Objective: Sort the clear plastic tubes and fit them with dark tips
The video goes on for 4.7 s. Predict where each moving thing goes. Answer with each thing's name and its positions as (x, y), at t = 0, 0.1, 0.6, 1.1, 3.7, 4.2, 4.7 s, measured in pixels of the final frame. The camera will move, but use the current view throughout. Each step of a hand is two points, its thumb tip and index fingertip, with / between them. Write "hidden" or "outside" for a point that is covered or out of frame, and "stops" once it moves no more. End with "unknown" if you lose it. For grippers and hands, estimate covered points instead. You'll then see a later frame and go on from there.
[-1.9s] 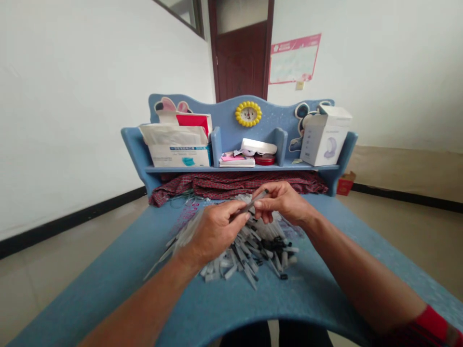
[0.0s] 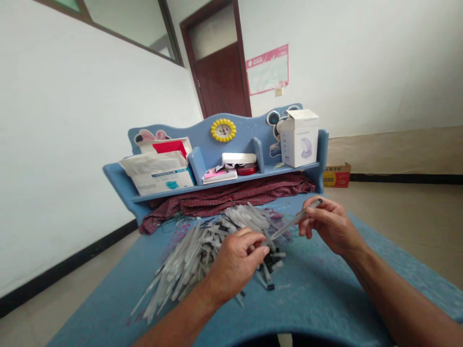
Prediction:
clear plastic pen tube: (295, 220) (292, 223) (288, 227) (288, 228) (296, 206) (303, 208) (303, 208)
left hand: (266, 249)/(269, 247) (266, 250)/(270, 248) (265, 252)/(271, 255) (267, 251)/(272, 259) unknown
right hand: (306, 211)/(307, 210) (304, 212)/(304, 212) (298, 220)/(297, 219) (293, 220)/(295, 219) (296, 210)/(296, 204) (276, 227)/(281, 225) (291, 221)/(292, 221)

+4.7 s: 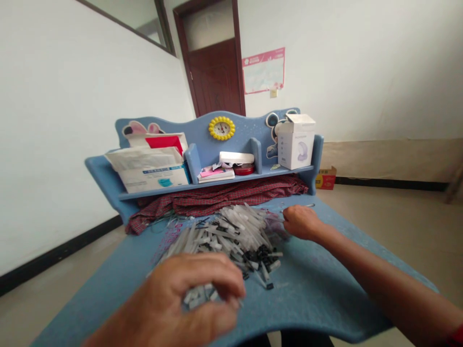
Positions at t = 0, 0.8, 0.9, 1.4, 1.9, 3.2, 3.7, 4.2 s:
thin dark pen refill: hidden hidden hidden hidden hidden (260, 232) (243, 229) hidden
left hand: (211, 315)/(216, 303) (246, 246)/(248, 247) (238, 239)/(241, 238) (224, 227)/(226, 224) (227, 230)/(231, 226) (233, 236)/(238, 236) (234, 237)/(239, 235) (223, 224)/(226, 223)
right hand: (289, 221)/(288, 222) (263, 240)/(260, 235) (262, 249)/(262, 239) (261, 276)/(265, 281) (288, 270)/(294, 281) (301, 231)/(306, 241) unknown

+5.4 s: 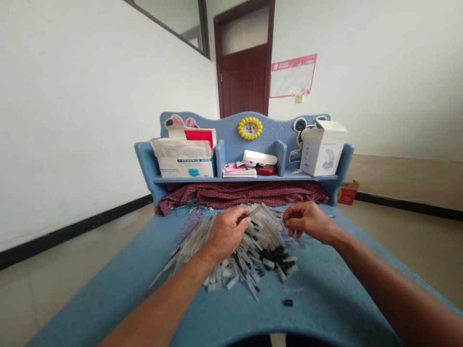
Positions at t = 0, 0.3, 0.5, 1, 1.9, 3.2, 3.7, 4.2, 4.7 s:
clear plastic pen tube: (250, 214) (252, 214) (253, 216) (257, 220) (258, 223) stops
small black tip: (284, 221) (271, 211) (268, 213) (267, 217) (267, 220) (270, 222) (271, 223) (270, 223) hidden
left hand: (248, 220)/(251, 218) (248, 221)/(252, 219) (249, 222)/(253, 220) (253, 225)/(257, 223) (255, 228)/(261, 228) (256, 230)/(260, 231) stops
right hand: (286, 224)/(284, 223) (271, 212)/(269, 212) (267, 214)/(268, 214) (266, 217)/(268, 218) (266, 219)/(267, 220) (269, 220)/(272, 226) (271, 217)/(273, 231) (269, 223)/(272, 228) (267, 224)/(275, 235)

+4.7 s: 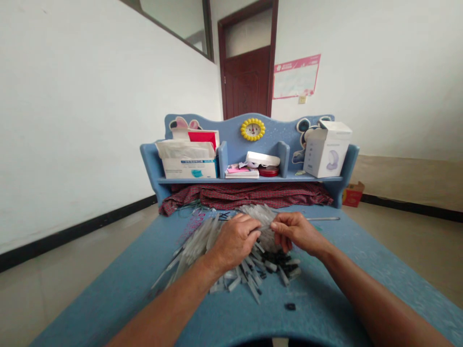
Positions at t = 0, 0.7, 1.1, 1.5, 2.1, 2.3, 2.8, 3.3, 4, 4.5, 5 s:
clear plastic pen tube: (263, 227) (267, 226) (273, 228) (285, 204) (283, 204) (278, 205) (269, 207) (269, 210) (264, 216) (264, 217) (261, 219)
clear pen cap: hidden hidden hidden (306, 263) (287, 243) (252, 207) (243, 205) (247, 209) (244, 211) stops
left hand: (259, 233)/(262, 232) (262, 230)/(263, 235) (268, 233)/(269, 235) (296, 280)/(299, 281) (284, 249)/(288, 243) (255, 210)/(252, 202) (241, 206)/(236, 202) (246, 210)/(241, 208) (244, 212)/(244, 214) stops
right hand: (269, 226)/(278, 237) (273, 218)/(281, 236) (274, 229)/(273, 229) (300, 201)/(301, 206) (300, 202)/(301, 208) (299, 204)/(299, 209) (290, 207)/(292, 214) (286, 211)/(289, 218) (277, 222)/(282, 229) (275, 224)/(276, 233) (273, 224)/(272, 231)

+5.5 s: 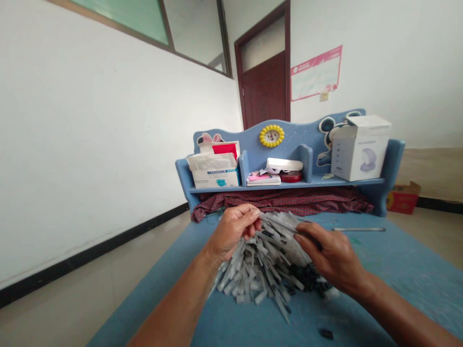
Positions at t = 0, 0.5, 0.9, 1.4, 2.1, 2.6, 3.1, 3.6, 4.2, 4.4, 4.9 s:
clear plastic pen tube: (280, 225) (282, 228) (301, 222) (355, 228) (349, 225) (350, 235) stops
clear pen cap: (262, 217) (263, 220) (274, 218) (340, 228) (339, 224) (339, 228) (339, 228) hidden hidden hidden hidden
left hand: (261, 213)/(262, 223) (266, 217)/(261, 227) (273, 216)/(269, 231) (285, 232)/(283, 243) (288, 240)/(286, 252) (289, 240)/(287, 252) (283, 234)/(282, 246) (282, 235)/(287, 229) (269, 226)/(272, 226) (268, 225)/(270, 226) (259, 220)/(263, 219)
right hand: (297, 241)/(293, 237) (298, 240)/(294, 243) (297, 234)/(291, 232) (368, 227)/(362, 229) (365, 225)/(356, 228) (339, 258)/(335, 261) (315, 258)/(324, 266) (312, 253)/(317, 262) (296, 238)/(307, 252) (296, 243)/(305, 255) (323, 228)/(335, 243)

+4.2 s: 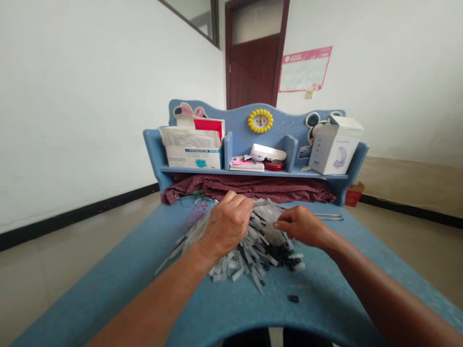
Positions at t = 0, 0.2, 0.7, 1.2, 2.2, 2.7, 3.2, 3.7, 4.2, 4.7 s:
clear plastic pen tube: hidden hidden hidden hidden (261, 207) (262, 213) (267, 218) (270, 220) (270, 222) (271, 225)
small black tip: (293, 298) (293, 298) (293, 298) (293, 298) (293, 298) (292, 263) (284, 218) (284, 221) stops
left hand: (252, 210)/(254, 211) (251, 210)/(252, 211) (242, 204)/(245, 204) (242, 205)/(245, 205) (259, 215)/(264, 212) (262, 219)/(267, 219) (262, 223)/(266, 223) (263, 224)/(265, 227) (263, 224)/(262, 230) (265, 229)/(265, 233)
right hand: (276, 222)/(283, 235) (274, 227)/(281, 238) (302, 213)/(310, 226) (309, 215)/(316, 228) (289, 263)/(297, 264) (298, 265)/(297, 270) (287, 222)/(286, 227) (290, 224)/(291, 232) (291, 225)/(293, 234) (289, 226)/(288, 234)

